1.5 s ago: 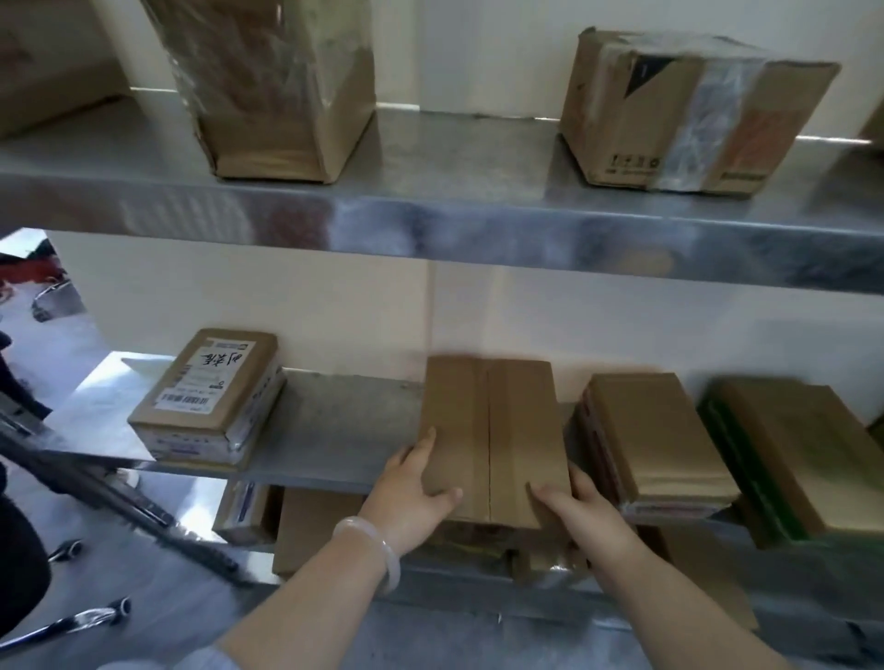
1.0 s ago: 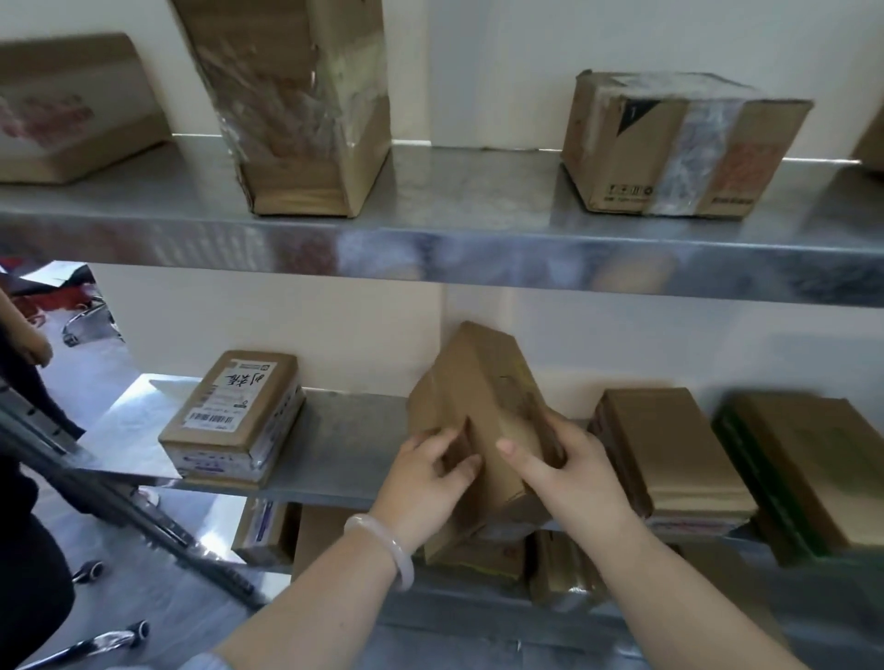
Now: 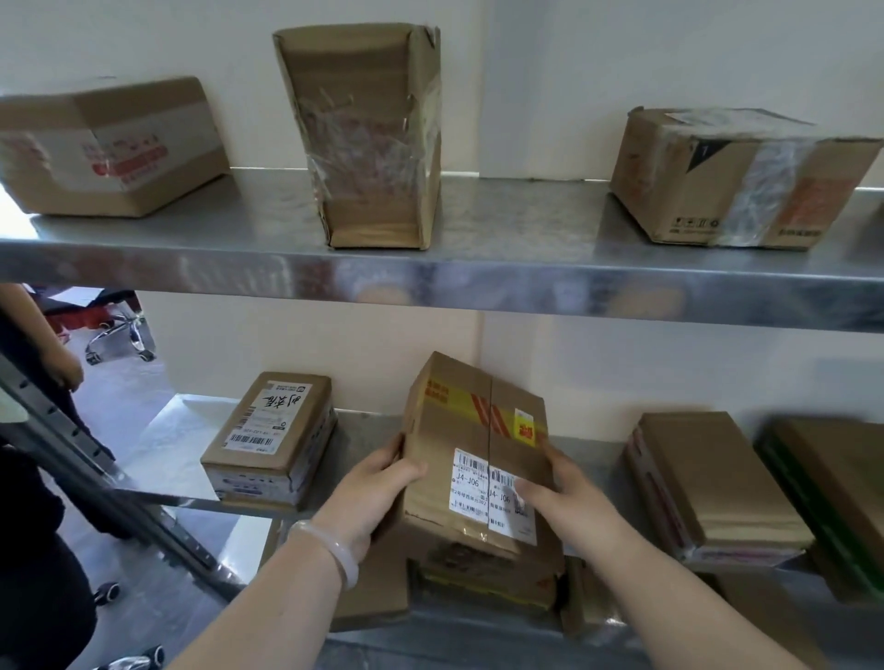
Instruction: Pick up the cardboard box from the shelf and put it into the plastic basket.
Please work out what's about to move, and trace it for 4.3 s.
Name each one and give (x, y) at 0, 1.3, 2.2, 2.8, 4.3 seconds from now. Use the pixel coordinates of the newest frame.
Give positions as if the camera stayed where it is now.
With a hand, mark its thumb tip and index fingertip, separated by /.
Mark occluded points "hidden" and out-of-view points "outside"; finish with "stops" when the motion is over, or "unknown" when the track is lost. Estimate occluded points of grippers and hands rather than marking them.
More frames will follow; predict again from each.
cardboard box with yellow and red tape: (475, 463) (464, 478) stops
flat cardboard box with red-printed tape and blue note: (716, 486) (716, 486) (749, 440) (756, 434) outside
left hand: (429, 466)/(428, 448) (684, 511)/(662, 436) (799, 467)/(665, 420) (720, 437)/(696, 400) outside
right hand: (511, 478)/(518, 442) (710, 496)/(741, 445) (795, 476)/(774, 431) (794, 438)/(778, 417) outside

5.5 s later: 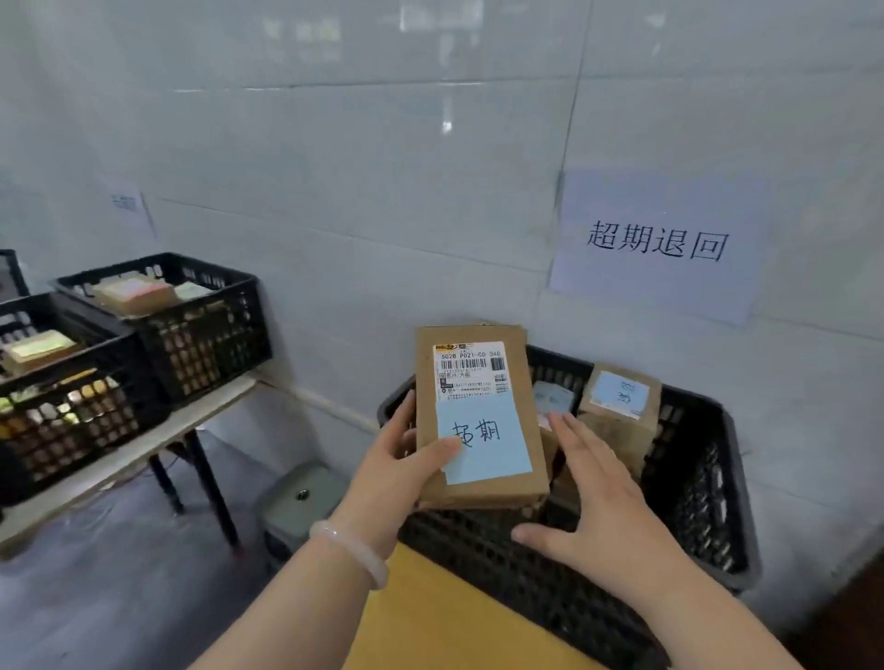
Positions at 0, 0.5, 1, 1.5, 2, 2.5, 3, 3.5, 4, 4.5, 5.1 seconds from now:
flat cardboard box with red-printed tape and blue note: (478, 414) (556, 359) (546, 370) (595, 396) (620, 405) (613, 445) (595, 492) (600, 536) (590, 510) (605, 477) hidden
left hand: (456, 442)/(422, 390) (539, 377)/(517, 340) (528, 398)/(518, 364) (562, 399)/(577, 364) (583, 402)/(571, 377) (572, 421)/(568, 404) (556, 484)/(556, 475) (561, 516)/(559, 513) (561, 490)/(557, 466) (457, 469)/(451, 409) outside
right hand: (510, 530)/(562, 402) (579, 478)/(642, 390) (576, 442)/(630, 380) (658, 379)/(675, 367) (678, 421)/(704, 433) (660, 447)/(696, 428) (622, 515)/(656, 488) (626, 551)/(658, 534) (608, 517)/(634, 486) (471, 473)/(479, 402) outside

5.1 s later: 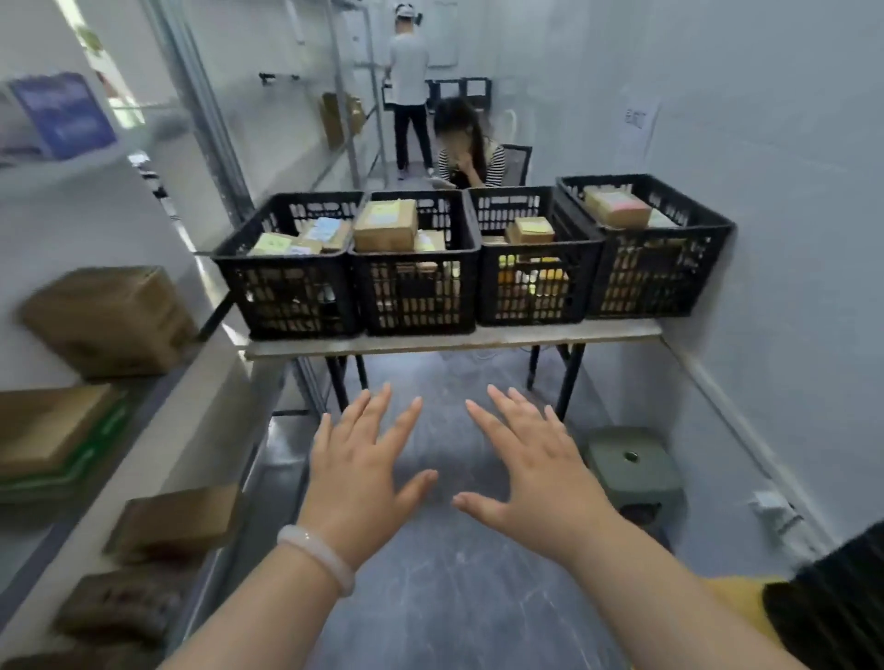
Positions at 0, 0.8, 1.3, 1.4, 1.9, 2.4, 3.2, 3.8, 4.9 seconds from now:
cardboard box with green tape: hidden (22, 434) (22, 434) (26, 430) (23, 429) (7, 423) outside outside outside
left hand: (433, 473)/(415, 409) outside (38, 429)/outside (47, 425)/outside (33, 427)/outside (22, 438)/outside (11, 408)/outside (5, 421)/outside outside
right hand: (455, 493)/(467, 394) (15, 465)/outside (46, 403)/(37, 370) (53, 408)/(55, 380) (46, 404)/(35, 392) (41, 369)/(23, 378) (5, 384)/outside outside (8, 426)/outside

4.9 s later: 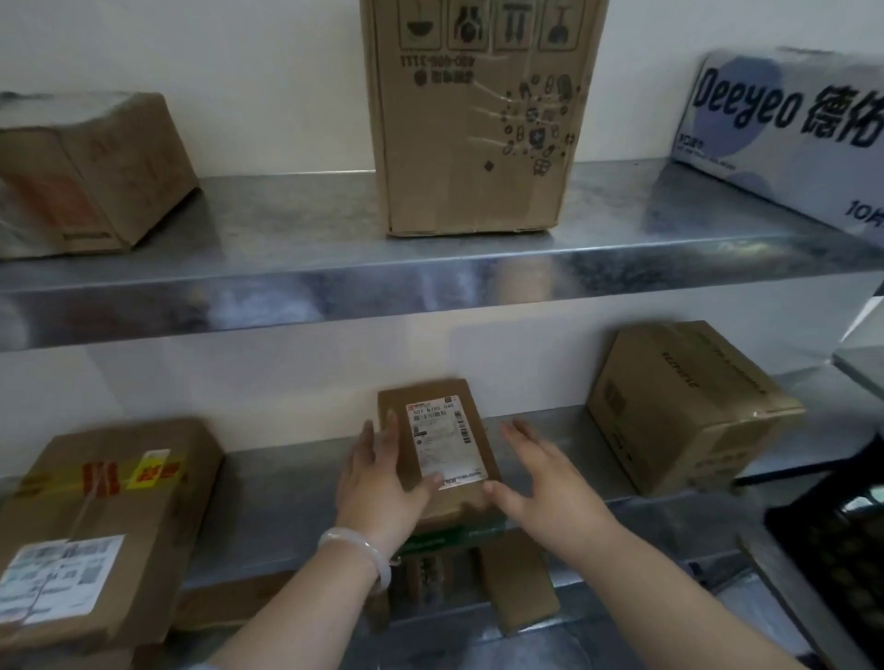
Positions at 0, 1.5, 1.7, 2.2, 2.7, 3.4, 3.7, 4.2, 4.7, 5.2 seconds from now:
cardboard box with green tape: (442, 456) (420, 462) stops
P&G cardboard box: (688, 403) (641, 406) (622, 411) (595, 422) (616, 408) (609, 417) (619, 412) (610, 407) (610, 407) hidden
left hand: (443, 467)/(395, 406) (735, 389)/(643, 359) (719, 382)/(626, 373) (662, 401)/(612, 406) (639, 435)/(627, 430) (672, 397)/(673, 378) (696, 392)/(660, 357) (659, 418)/(623, 361) outside/(227, 603) outside
right hand: (483, 478)/(502, 410) (752, 386)/(734, 356) (747, 391)/(715, 358) (719, 414)/(704, 402) (771, 386)/(745, 364) (732, 416)/(724, 378) (736, 409)/(730, 369) (711, 411)/(698, 337) outside/(271, 583) outside

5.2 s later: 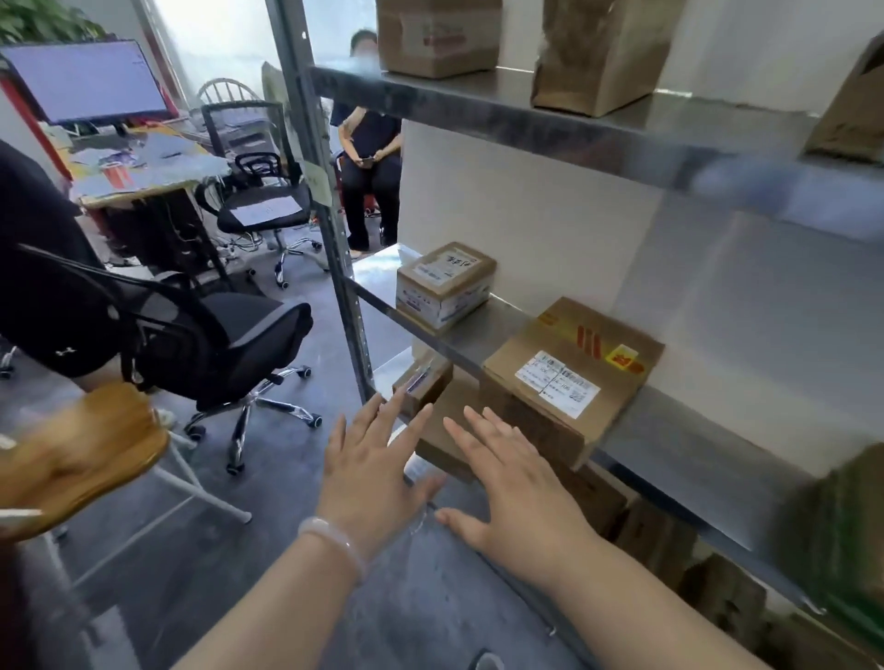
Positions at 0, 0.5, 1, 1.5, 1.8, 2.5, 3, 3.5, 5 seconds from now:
small cardboard box with purple-printed tape and blue note: (423, 380) (423, 380) (423, 380) (423, 380) (422, 377) (395, 370) (388, 372) (406, 392) hidden
left hand: (445, 476)/(429, 419) (387, 391)/(375, 346) (352, 381)/(359, 351) (383, 393)/(389, 370) (407, 386)/(406, 370) (376, 366)/(376, 357) (381, 386)/(373, 362) (382, 386)/(397, 382) unknown
right hand: (432, 505)/(443, 409) (390, 416)/(403, 361) (364, 417)/(395, 394) (402, 383)/(422, 373) (409, 389)/(428, 386) (392, 377)/(415, 377) (392, 379)/(399, 367) (404, 408)/(430, 394) unknown

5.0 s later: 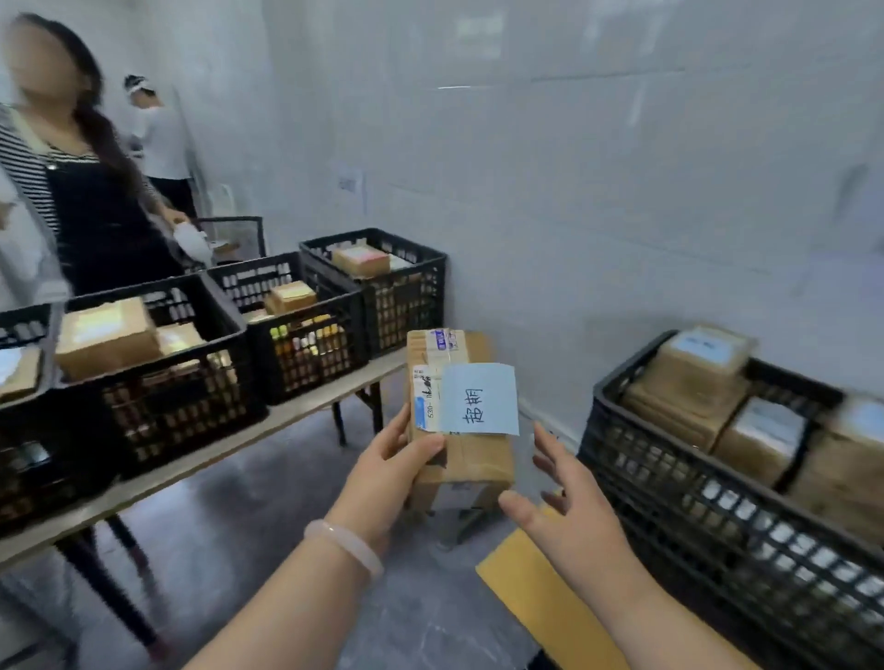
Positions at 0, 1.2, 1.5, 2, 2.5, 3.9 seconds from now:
small cardboard box with purple-printed tape and blue note: (459, 414) (819, 406) (787, 418) (812, 395) (867, 436) outside
left hand: (442, 436)/(426, 401) (799, 392)/(794, 390) (776, 402)/(763, 404) (784, 370)/(776, 379) (848, 391)/(851, 403) (843, 550)/(876, 507)
right hand: (500, 491)/(533, 421) outside outside outside outside outside

